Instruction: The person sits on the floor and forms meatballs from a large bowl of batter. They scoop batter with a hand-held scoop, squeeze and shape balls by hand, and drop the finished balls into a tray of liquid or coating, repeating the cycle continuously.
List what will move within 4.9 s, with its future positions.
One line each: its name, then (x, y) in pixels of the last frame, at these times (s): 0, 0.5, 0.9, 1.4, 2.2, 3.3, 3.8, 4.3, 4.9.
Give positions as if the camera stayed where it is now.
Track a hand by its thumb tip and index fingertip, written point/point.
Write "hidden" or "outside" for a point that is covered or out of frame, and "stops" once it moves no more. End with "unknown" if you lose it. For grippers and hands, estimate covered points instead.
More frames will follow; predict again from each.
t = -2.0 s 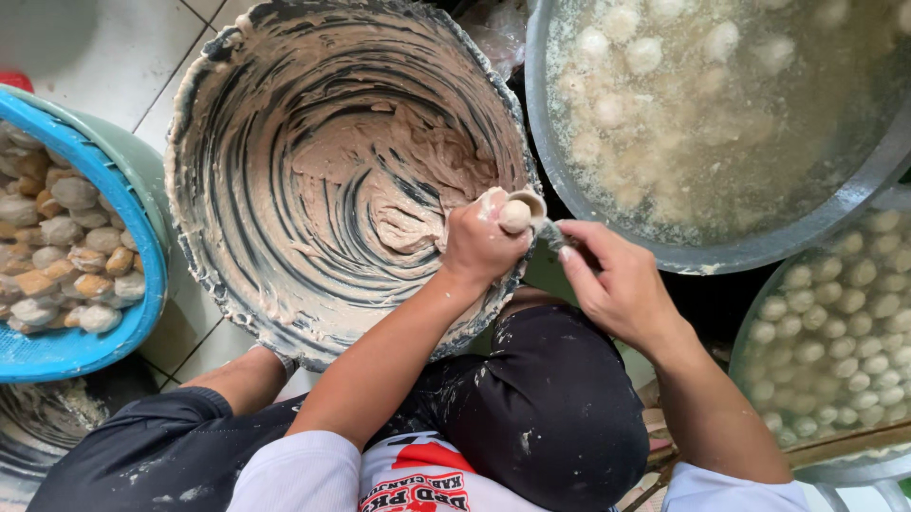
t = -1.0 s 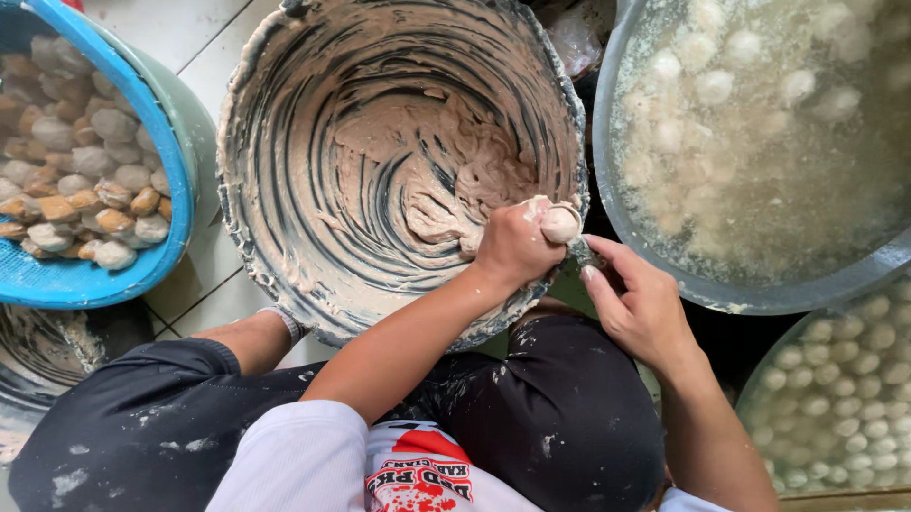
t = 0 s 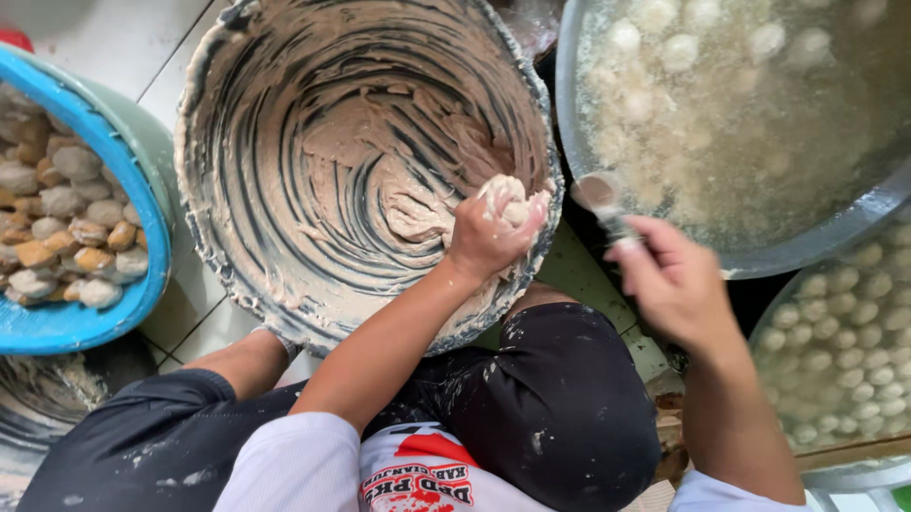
small round scoop: (606, 209) (576, 219) (765, 180) (554, 227) (643, 199) (700, 180) (562, 225) (733, 162) (552, 229)
left hand: (540, 201)/(520, 204) (510, 209)/(480, 193) (518, 199)/(503, 210) (553, 219)/(537, 209) (540, 196)/(521, 196) (538, 199)/(519, 202) (534, 197)/(514, 181) (513, 197)/(501, 199) (547, 222)/(532, 211)
right hand: (632, 247)/(624, 220) (602, 252)/(588, 225) (746, 215)/(772, 187) (578, 261)/(565, 228) (658, 243)/(655, 211) (692, 226)/(693, 197) (594, 254)/(577, 228) (736, 200)/(757, 180) (580, 258)/(576, 233)

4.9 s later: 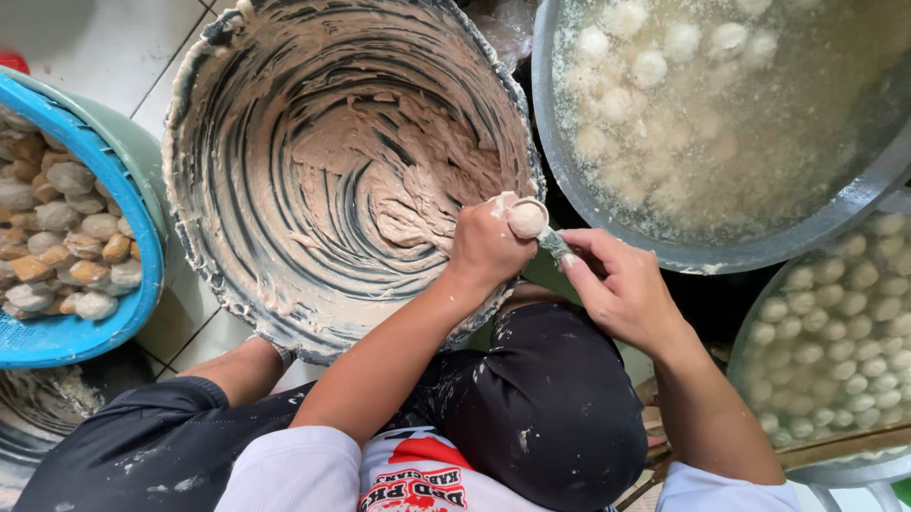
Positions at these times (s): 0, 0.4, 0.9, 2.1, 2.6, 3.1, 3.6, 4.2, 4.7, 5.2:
small round scoop: (541, 230) (650, 156) (588, 200) (556, 200) (624, 161) (759, 132) (535, 213) (760, 125) hidden hidden
left hand: (537, 223)/(521, 214) (501, 198)/(481, 191) (530, 200)/(510, 200) (532, 202)/(513, 194) (470, 163)/(441, 137) (511, 166)/(504, 185) (538, 206)/(517, 197) (492, 229)/(461, 195) (496, 223)/(470, 188) (504, 203)/(476, 174)
right hand: (569, 259)/(565, 234) (654, 198)/(663, 174) (613, 231)/(616, 211) (588, 232)/(588, 206) (637, 201)/(635, 180) (739, 178)/(767, 153) (561, 245)/(554, 213) (736, 172)/(761, 147) (777, 341)/(787, 336) unknown

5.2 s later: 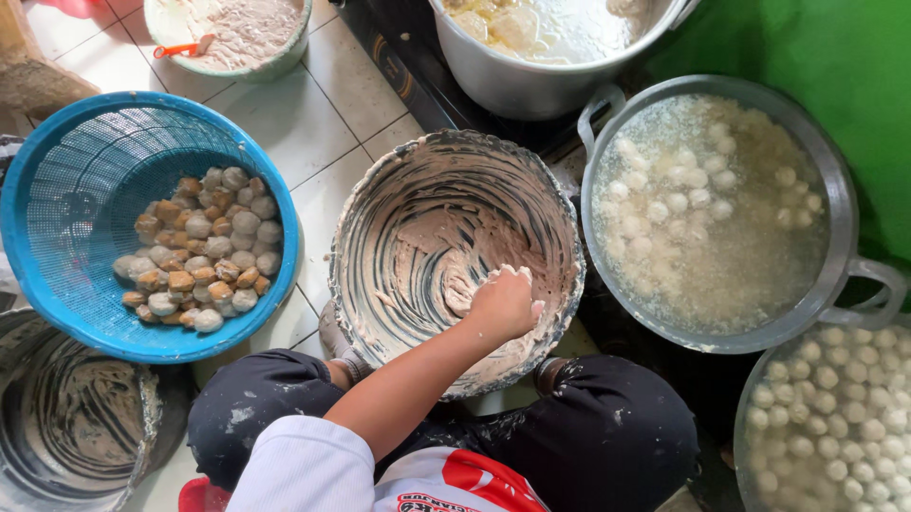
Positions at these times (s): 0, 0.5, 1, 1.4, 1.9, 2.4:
long wooden-handled ladle: hidden hidden (592, 10) outside outside outside
left hand: (541, 307)/(521, 284) (529, 300)/(505, 295) (486, 338)/(457, 340) (452, 335)/(423, 333) (440, 336)/(413, 328) (452, 342)/(421, 332)

